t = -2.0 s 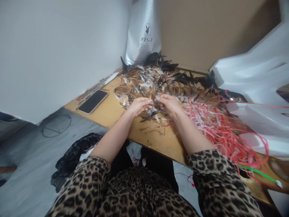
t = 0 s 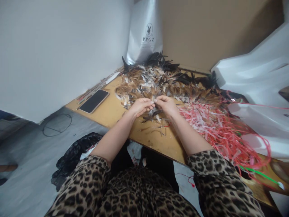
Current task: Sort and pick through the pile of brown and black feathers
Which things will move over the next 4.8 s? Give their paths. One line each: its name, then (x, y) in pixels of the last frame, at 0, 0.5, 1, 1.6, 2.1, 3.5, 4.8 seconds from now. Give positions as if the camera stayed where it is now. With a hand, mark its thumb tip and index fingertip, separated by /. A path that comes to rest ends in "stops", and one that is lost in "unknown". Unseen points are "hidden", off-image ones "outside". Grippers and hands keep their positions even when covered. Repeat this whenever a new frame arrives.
small bunch of brown feathers: (153, 99) (153, 99) (152, 97) (149, 93) (149, 93) (152, 97) (151, 97)
black feather: hidden hidden hidden hidden hidden (155, 103) (157, 92)
left hand: (154, 103)/(154, 104) (156, 103)/(155, 104) (152, 101)/(153, 101) (149, 97)/(149, 98) (149, 98)/(149, 98) (154, 101)/(152, 102) (153, 101)/(153, 102)
right hand: (154, 99)/(156, 101) (155, 99)/(159, 102) (153, 102)/(154, 100) (156, 105)/(155, 104) (153, 106)/(152, 107) (155, 107)/(157, 108) (156, 99)/(157, 101)

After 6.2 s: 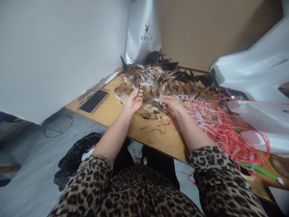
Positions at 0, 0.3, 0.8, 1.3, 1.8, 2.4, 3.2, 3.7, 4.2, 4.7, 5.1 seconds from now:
small bunch of brown feathers: (136, 84) (147, 91) (148, 89) (152, 96) (151, 96) (152, 96) (149, 91) (151, 93) (151, 94) (152, 95) (152, 96)
black feather: (154, 99) (159, 95) (161, 91) (155, 92) (154, 93) (156, 93) hidden hidden hidden hidden hidden
left hand: (139, 91)/(140, 90) (148, 98)/(148, 97) (148, 97)/(148, 97) (153, 101)/(154, 101) (151, 101)/(153, 101) (155, 103)/(155, 103) (149, 97)/(150, 97) (151, 99)/(153, 99) (151, 99)/(152, 99) (153, 101)/(154, 101) (155, 103)/(154, 105)
right hand: (159, 101)/(161, 99) (160, 100)/(162, 96) (161, 95)/(164, 95) (155, 96)/(158, 99) (156, 100)/(156, 100) (155, 98)/(158, 100) (161, 93)/(159, 95) (156, 102)/(156, 102) (157, 96)/(156, 97) (154, 97)/(154, 100) (153, 98)/(155, 102)

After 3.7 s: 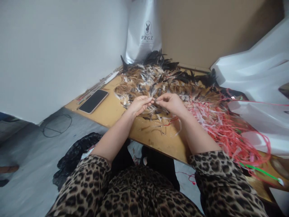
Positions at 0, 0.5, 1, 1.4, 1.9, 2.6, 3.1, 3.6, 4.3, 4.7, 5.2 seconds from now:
small bunch of brown feathers: (152, 93) (152, 94) (153, 96) (153, 96) (154, 97) (152, 96) (148, 91) (147, 90) (147, 91) (150, 93) (150, 93)
gray-brown feather: hidden hidden hidden hidden hidden hidden hidden (153, 101) (158, 90) (156, 89) (158, 91)
left hand: (152, 99)/(153, 99) (152, 100)/(153, 99) (154, 101)/(155, 102) (156, 104)/(155, 105) (157, 104)/(156, 105) (153, 101)/(155, 101) (148, 96)/(149, 96) (146, 95)/(147, 94) (149, 97)/(150, 97) (152, 100)/(153, 99) (151, 99)/(152, 99)
right hand: (157, 102)/(157, 102) (158, 96)/(157, 98) (155, 98)/(155, 100) (154, 98)/(156, 102) (154, 98)/(158, 103) (153, 104)/(153, 100) (164, 95)/(164, 97) (156, 101)/(155, 100) (163, 94)/(167, 93) (159, 96)/(160, 93) (159, 98)/(159, 96)

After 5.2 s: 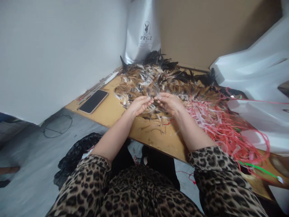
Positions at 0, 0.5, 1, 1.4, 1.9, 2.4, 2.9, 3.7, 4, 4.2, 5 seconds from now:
left hand: (150, 99)/(151, 99) (151, 99)/(151, 99) (152, 101)/(151, 101) (154, 101)/(154, 101) (152, 100)/(153, 100) (153, 101)/(153, 102) (154, 100)/(154, 101) (155, 102)/(154, 103) (156, 102)/(155, 104) (156, 103)/(155, 104) (147, 95)/(147, 96)
right hand: (158, 98)/(158, 95) (155, 100)/(156, 100) (154, 102)/(155, 103) (156, 95)/(160, 99) (157, 96)/(160, 99) (155, 98)/(159, 101) stops

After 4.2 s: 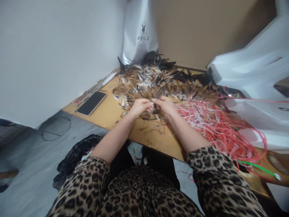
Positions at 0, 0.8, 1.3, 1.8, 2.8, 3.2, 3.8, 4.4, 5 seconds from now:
small bunch of brown feathers: (151, 96) (144, 90) (146, 91) (152, 93) (151, 91) (153, 93) (152, 94) (146, 90) (146, 91)
left hand: (154, 104)/(153, 105) (145, 96)/(145, 97) (147, 97)/(147, 98) (151, 100)/(152, 102) (150, 99)/(150, 101) (151, 101)/(152, 102) (153, 102)/(152, 103) (148, 98)/(148, 99) (148, 98)/(147, 99)
right hand: (152, 99)/(157, 103) (157, 103)/(157, 102) (160, 94)/(162, 97) (154, 96)/(156, 100) (154, 98)/(152, 99) (153, 99)/(154, 101) (153, 99)/(154, 100) (158, 98)/(158, 99) (160, 101)/(159, 102)

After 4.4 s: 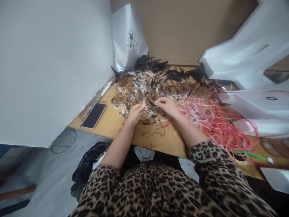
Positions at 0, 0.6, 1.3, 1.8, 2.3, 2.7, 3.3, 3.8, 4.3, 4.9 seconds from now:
small bunch of brown feathers: (142, 98) (143, 99) (147, 101) (147, 102) (148, 102) (148, 102) (144, 100) (146, 100) stops
left hand: (146, 106)/(146, 106) (145, 105)/(145, 106) (147, 106)/(148, 107) (149, 107)/(148, 109) (150, 109)/(149, 110) (150, 108)/(148, 110) (146, 106)/(146, 107) (148, 107)/(148, 108) stops
right hand: (155, 104)/(155, 104) (157, 105)/(156, 107) (149, 105)/(148, 106) (149, 105)/(150, 106) (150, 105)/(151, 107) (153, 102)/(152, 104) (157, 107)/(157, 109) (153, 104)/(153, 105) (150, 105)/(150, 105) (150, 106)/(150, 106)

